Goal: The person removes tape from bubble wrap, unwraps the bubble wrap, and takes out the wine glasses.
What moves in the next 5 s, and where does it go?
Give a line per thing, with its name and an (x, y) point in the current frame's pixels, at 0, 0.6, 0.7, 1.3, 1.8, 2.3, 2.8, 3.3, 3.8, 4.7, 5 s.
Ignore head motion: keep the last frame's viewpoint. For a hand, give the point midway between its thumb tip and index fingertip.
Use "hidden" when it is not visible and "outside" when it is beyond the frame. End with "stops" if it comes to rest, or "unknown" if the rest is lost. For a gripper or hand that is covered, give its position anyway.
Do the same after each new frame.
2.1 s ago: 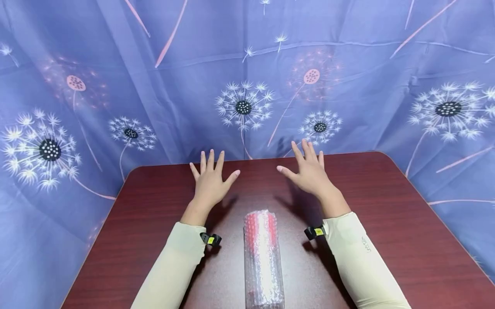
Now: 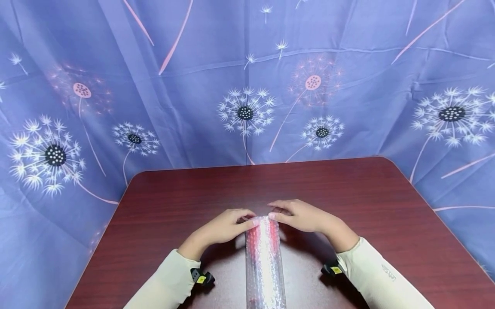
bubble-wrapped red glass bundle: (265, 264) (264, 256) (264, 253) (262, 228) (259, 212) (255, 202) (252, 201) (252, 203) (248, 203) stops
left hand: (259, 220) (257, 217) (256, 213) (253, 192) (250, 174) stops
right hand: (272, 210) (269, 206) (269, 204) (268, 188) (270, 176) (269, 169) (271, 172) (273, 172) (275, 175) stops

